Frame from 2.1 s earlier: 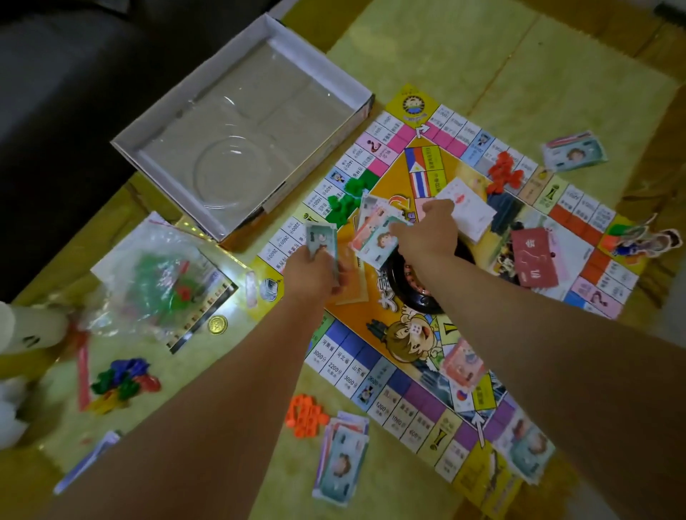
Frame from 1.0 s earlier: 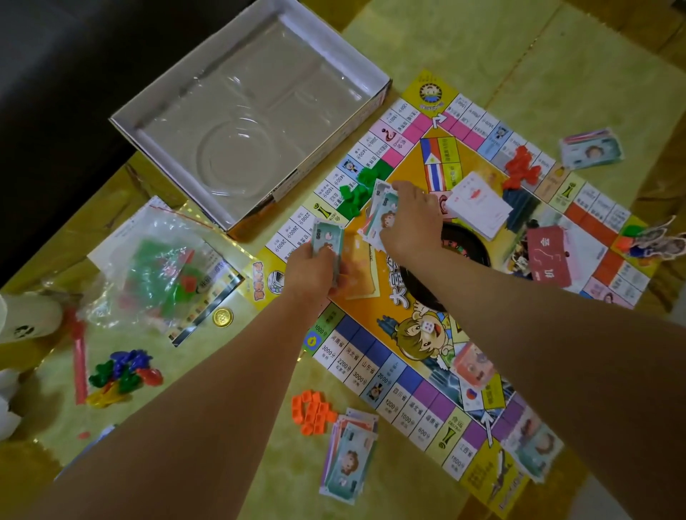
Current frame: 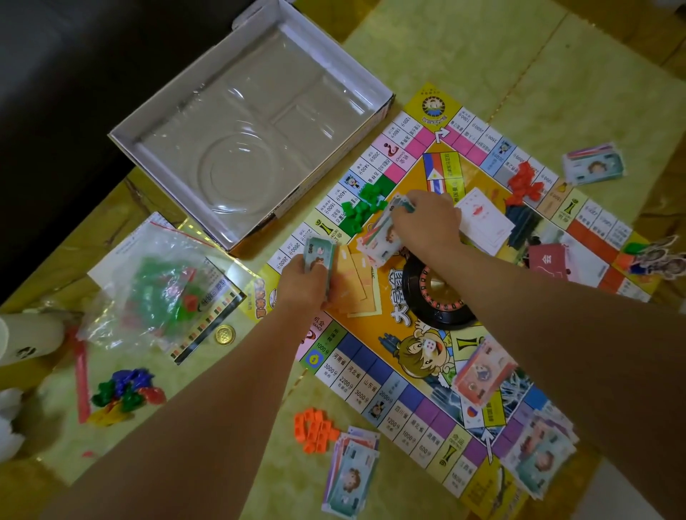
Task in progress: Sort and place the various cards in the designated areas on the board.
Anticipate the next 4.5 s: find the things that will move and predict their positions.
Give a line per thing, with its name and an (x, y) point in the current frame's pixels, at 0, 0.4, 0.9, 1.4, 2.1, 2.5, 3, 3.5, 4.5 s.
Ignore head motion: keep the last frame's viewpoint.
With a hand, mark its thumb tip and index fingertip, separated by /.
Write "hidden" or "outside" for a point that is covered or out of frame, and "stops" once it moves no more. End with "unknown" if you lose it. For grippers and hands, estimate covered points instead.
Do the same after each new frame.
mixed stack of play money: (384, 233) (342, 203) (328, 181) (325, 186) stops
stack of teal play money: (318, 261) (284, 230) (278, 204) (295, 214) (323, 299) (328, 406) (351, 509) (423, 509) (490, 372)
left hand: (315, 267)/(321, 264) (293, 241)/(294, 230) (287, 214)/(285, 203) (298, 225)/(303, 218) (333, 312)/(333, 309) (330, 427)/(340, 429) outside (401, 510)/(411, 491) (427, 397)/(427, 387)
right hand: (403, 205)/(408, 217) (360, 184)/(358, 192) (349, 170)/(356, 152) (339, 189)/(341, 170) (324, 295)/(327, 280) (330, 389)/(343, 382) (355, 506)/(356, 489) (443, 515)/(441, 513) (493, 378)/(508, 385)

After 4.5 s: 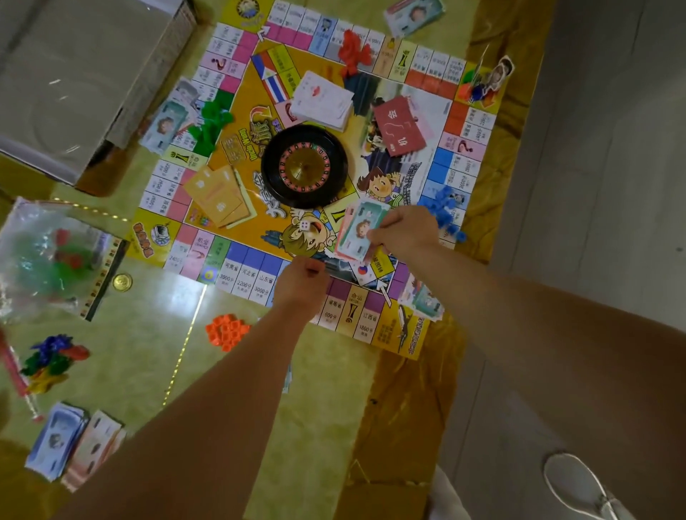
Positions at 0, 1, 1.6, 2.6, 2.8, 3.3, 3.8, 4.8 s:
stack of green play money: (127, 475) (127, 475) (120, 482) (121, 481) (126, 484) (131, 494) (138, 493) (235, 397)
left hand: (319, 272)/(323, 266) (252, 386)/(261, 379) (135, 476)/(123, 463) (139, 476)/(123, 458) (143, 475)/(125, 456) (143, 481)/(133, 460) (152, 480)/(147, 459) (262, 393)/(268, 381)
right hand: (370, 234)/(379, 233) (291, 405)/(290, 401) (135, 475)/(160, 430) (142, 477)/(143, 438) (144, 470)/(147, 449) (169, 472)/(152, 453) (162, 483)/(145, 465) (257, 378)/(265, 368)

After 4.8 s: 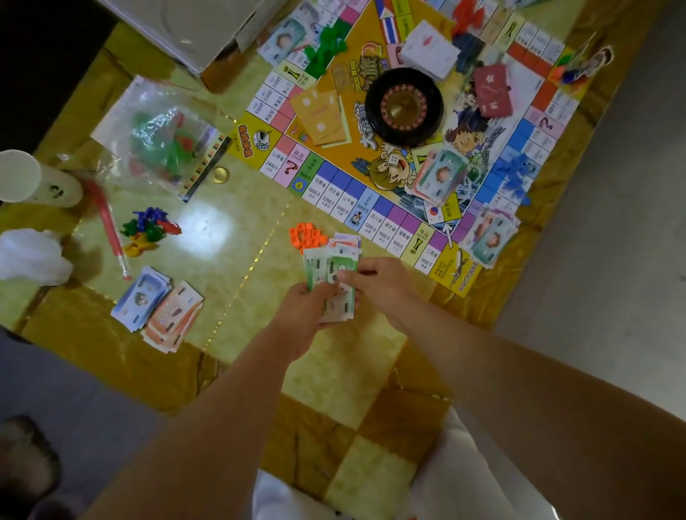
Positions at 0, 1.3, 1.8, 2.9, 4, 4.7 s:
stack of green play money: (327, 281) (449, 189) (477, 209) (519, 83) outside outside
green play banknote: hidden (454, 203) (486, 243) stops
green play banknote: hidden hidden hidden (509, 128) outside outside
left hand: (342, 288)/(348, 279) (443, 212)/(450, 215) (469, 226)/(461, 231) (511, 104)/(497, 124) (504, 7)/(503, 19) (470, 30)/(476, 30)
right hand: (337, 276)/(340, 273) (453, 200)/(453, 207) (502, 237)/(515, 226) (515, 125)/(526, 135) outside/(530, 1) (482, 14)/(482, 21)

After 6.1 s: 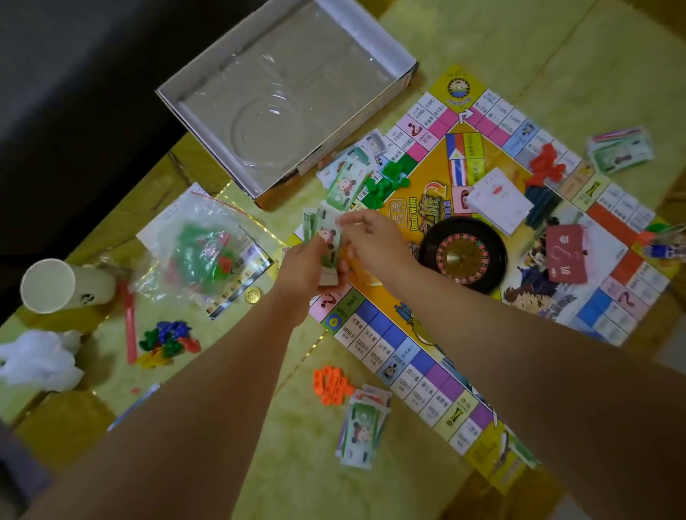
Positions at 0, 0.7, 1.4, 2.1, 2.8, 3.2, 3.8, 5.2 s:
stack of green play money: (324, 241) (312, 361) (290, 391) (425, 373) (489, 333) (491, 335) stops
stack of orange play money: hidden (168, 444) (168, 444) (168, 444) (168, 444) (168, 444) (168, 444) (173, 460)
left hand: (324, 247)/(340, 253) (291, 380)/(300, 370) (272, 404)/(271, 404) (412, 401)/(419, 396) (477, 352)/(463, 338) (472, 362)/(473, 352) (214, 458)/(217, 448) (148, 477)/(158, 457)
right hand: (343, 227)/(339, 221) (317, 376)/(318, 352) (298, 393)/(303, 376) (431, 388)/(430, 396) (504, 339)/(530, 337) (497, 350)/(490, 325) (263, 469)/(252, 457) (178, 470)/(199, 422)

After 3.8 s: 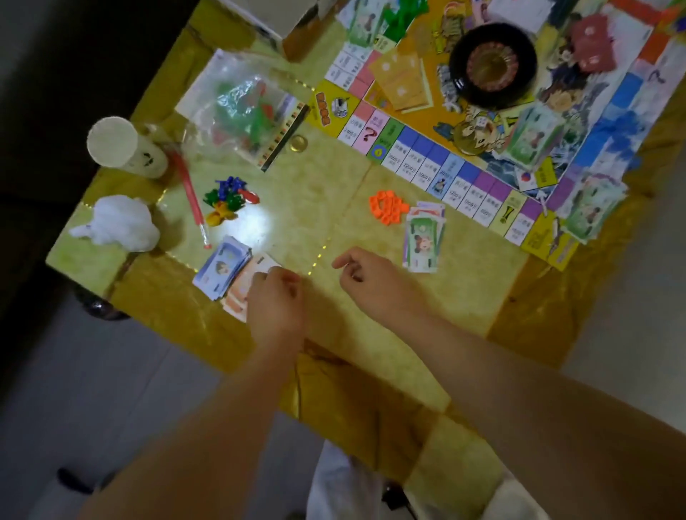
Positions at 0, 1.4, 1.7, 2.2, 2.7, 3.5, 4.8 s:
stack of orange play money: (245, 285) (257, 298) (259, 298) (306, 304) (376, 287) (405, 249) (553, 173)
orange play banknote: hidden hidden hidden hidden hidden (431, 250) (427, 231)
left hand: (296, 281)/(294, 278) (239, 312)/(242, 300) (240, 313)/(249, 301) (309, 299)/(313, 302) (384, 289)/(389, 296) (403, 259)/(419, 246) (557, 186)/(573, 183)
right hand: (343, 274)/(331, 269) (263, 306)/(273, 263) (269, 298)/(271, 266) (304, 317)/(298, 288) (373, 296)/(368, 252) (434, 244)/(448, 239) (602, 197)/(625, 205)

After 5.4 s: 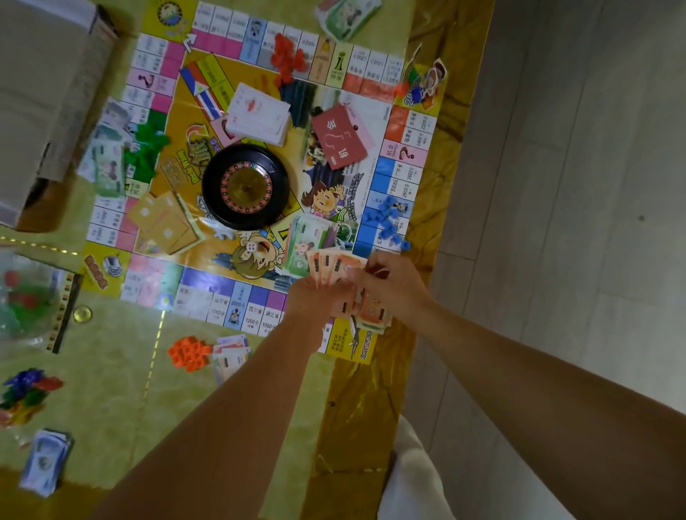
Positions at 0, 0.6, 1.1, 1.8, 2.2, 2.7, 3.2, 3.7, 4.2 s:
stack of orange play money: (332, 273) (305, 145) (300, 68) (277, 77) (155, 145) (50, 220) (92, 232) (179, 234) (304, 250)
orange play banknote: hidden (339, 142) (347, 35) stops
orange play banknote: hidden hidden hidden hidden (196, 138) (94, 170) (104, 170) stops
left hand: (355, 288)/(350, 284) (317, 159)/(324, 159) (306, 79)/(312, 72) (292, 85)/(293, 82) (187, 154)/(185, 150) (64, 222)/(77, 212) (113, 222)/(120, 221) (184, 260)/(190, 255) (290, 263)/(292, 263)
right hand: (349, 268)/(359, 276) (346, 146)/(351, 158) (352, 42)/(350, 41) (291, 76)/(299, 81) (206, 145)/(216, 148) (95, 164)/(105, 162) (88, 202)/(83, 199) (190, 214)/(186, 211) (319, 238)/(330, 230)

